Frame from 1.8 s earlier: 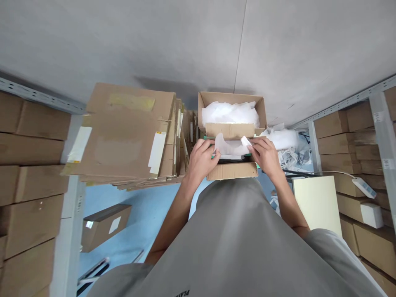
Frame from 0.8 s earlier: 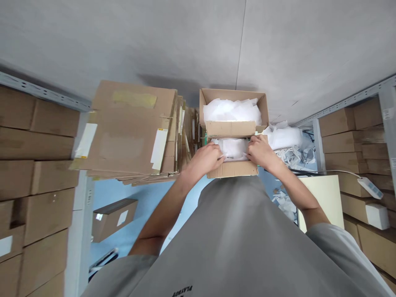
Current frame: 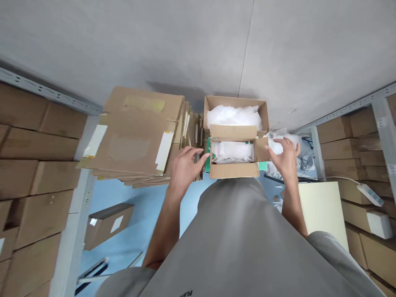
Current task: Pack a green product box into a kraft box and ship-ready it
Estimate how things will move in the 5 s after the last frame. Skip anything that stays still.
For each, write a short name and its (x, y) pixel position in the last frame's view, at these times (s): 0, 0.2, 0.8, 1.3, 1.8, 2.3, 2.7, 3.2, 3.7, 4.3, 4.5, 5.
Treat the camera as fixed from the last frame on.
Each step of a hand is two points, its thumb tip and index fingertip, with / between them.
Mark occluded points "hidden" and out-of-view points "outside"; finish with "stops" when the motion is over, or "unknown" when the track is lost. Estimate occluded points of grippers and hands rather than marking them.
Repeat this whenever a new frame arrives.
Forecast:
small kraft box with white label: (235, 153) (233, 153) (273, 177) (344, 221) (337, 233) (337, 230) (340, 232) (335, 231) (335, 231) (341, 235) (347, 240) (354, 242)
white foam padding sheet: (233, 152) (232, 152) (270, 175) (339, 218) (335, 231) (338, 228) (338, 228) hidden hidden hidden hidden hidden
left hand: (207, 154)/(204, 153) (210, 154)/(207, 156) (245, 166)/(245, 169) (324, 199)/(320, 198) (324, 213)/(319, 210) (325, 216)/(323, 205) (327, 214)/(344, 209) (324, 212)/(323, 212) (323, 211)/(322, 212) (328, 213)/(328, 214) (334, 218)/(335, 220) (336, 234)/(337, 238)
right hand: (267, 145)/(271, 142) (264, 151)/(268, 151) (301, 184)/(297, 188) (357, 244)/(350, 246) (340, 249)/(336, 248) (331, 240)/(332, 238) (336, 239)/(348, 241) (333, 239)/(330, 236) (331, 239)/(331, 237) (336, 245)/(334, 241) (328, 252)/(327, 250) (330, 256)/(327, 255)

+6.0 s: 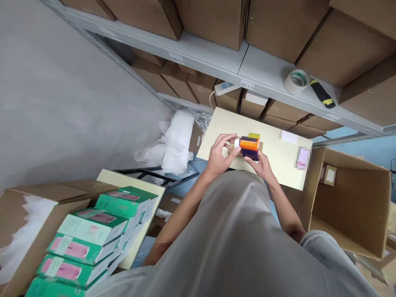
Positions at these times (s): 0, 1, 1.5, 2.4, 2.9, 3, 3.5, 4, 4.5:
orange and blue tape dispenser with yellowish tape roll: (250, 146) (254, 149) (259, 153) (262, 162) (266, 161) (267, 161) (270, 160) (267, 161) (264, 157)
left hand: (239, 147)/(238, 137) (231, 160)/(236, 158) (229, 171)/(233, 159) (240, 139)/(240, 161) (250, 145)/(248, 164) (250, 145)/(249, 163) (256, 148)/(253, 162) (256, 154)/(246, 160) (248, 158)/(242, 149)
right hand: (243, 157)/(244, 149) (257, 158)/(252, 160) (256, 159)/(258, 162) (258, 164)/(256, 164) unknown

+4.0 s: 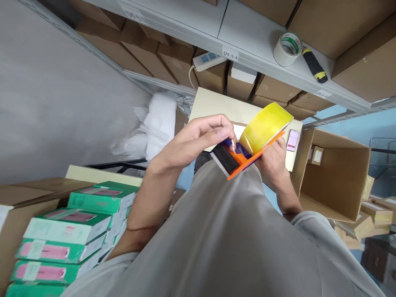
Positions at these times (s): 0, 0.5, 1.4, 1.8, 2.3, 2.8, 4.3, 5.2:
orange and blue tape dispenser with yellowish tape roll: (254, 142) (252, 138) (246, 137) (247, 138) (235, 147) (233, 153) (234, 150) (230, 129)
left hand: (237, 130)/(229, 141) (228, 138)/(223, 129) (228, 148)/(229, 125) (221, 146)/(218, 147) (215, 155)/(212, 152) (212, 159)/(216, 162) (193, 159)/(190, 161) (215, 130)/(212, 132)
right hand: (251, 149)/(250, 150) (245, 147)/(247, 147) (242, 146)/(242, 146) (238, 149)/(240, 146) (229, 160)/(232, 156) (230, 164)/(232, 161) (231, 162)/(234, 161) (224, 136)/(231, 133)

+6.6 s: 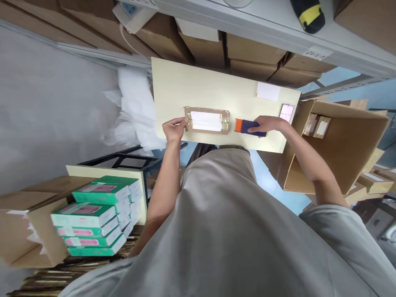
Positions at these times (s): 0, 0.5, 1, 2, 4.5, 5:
orange and blue tape dispenser with yellowish tape roll: (250, 127) (254, 125) (253, 124) (251, 121) (247, 112) (244, 133)
left hand: (188, 118)/(186, 119) (188, 119)/(187, 121) (188, 120)/(187, 121) (189, 118)/(189, 115) (228, 136)/(231, 129) (237, 144)/(237, 138)

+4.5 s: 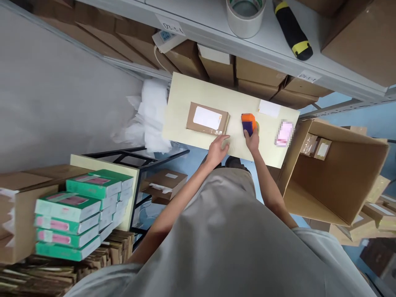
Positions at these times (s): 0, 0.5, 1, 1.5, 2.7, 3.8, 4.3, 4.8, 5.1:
small kraft box with white label: (208, 120) (208, 120) (208, 120) (208, 120) (208, 120) (208, 120) (196, 114) (202, 109) (205, 108)
orange and blue tape dispenser with yellowish tape roll: (249, 125) (242, 140) (228, 173) (241, 192) (246, 151) (245, 139) (249, 139) (241, 145) (256, 128)
left hand: (227, 143)/(231, 137) (234, 150)/(235, 145) (200, 195)/(198, 181) (209, 235)/(213, 223) (196, 158)/(198, 158) (201, 127)/(194, 125) (223, 120)/(216, 116) (215, 120)/(206, 113) (214, 120)/(206, 114)
right hand: (246, 129)/(248, 125) (235, 147)/(233, 140) (227, 186)/(227, 180) (241, 201)/(238, 197) (244, 160)/(249, 155) (241, 145)/(246, 140) (241, 146)/(245, 144) (237, 152)/(241, 150) (252, 136)/(255, 133)

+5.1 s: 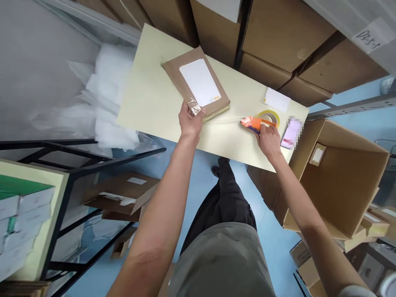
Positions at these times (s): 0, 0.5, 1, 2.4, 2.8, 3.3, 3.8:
small kraft box with white label: (196, 84) (199, 82) (204, 101) (183, 100) (186, 102) (189, 104) (191, 108)
orange and blue tape dispenser with yellowish tape roll: (260, 124) (248, 103) (212, 132) (218, 136) (255, 131) (242, 120) (244, 106)
left hand: (208, 105)/(195, 96) (197, 107)/(195, 93) (191, 97)/(189, 82) (220, 112)/(207, 84) (219, 119)/(212, 90) (222, 122)/(216, 94) (217, 126)/(213, 98)
right hand: (255, 133)/(258, 131) (246, 115)/(249, 109) (218, 140)/(214, 134) (215, 144)/(212, 141) (251, 142)/(253, 135) (238, 130)/(243, 124) (235, 110)/(244, 105)

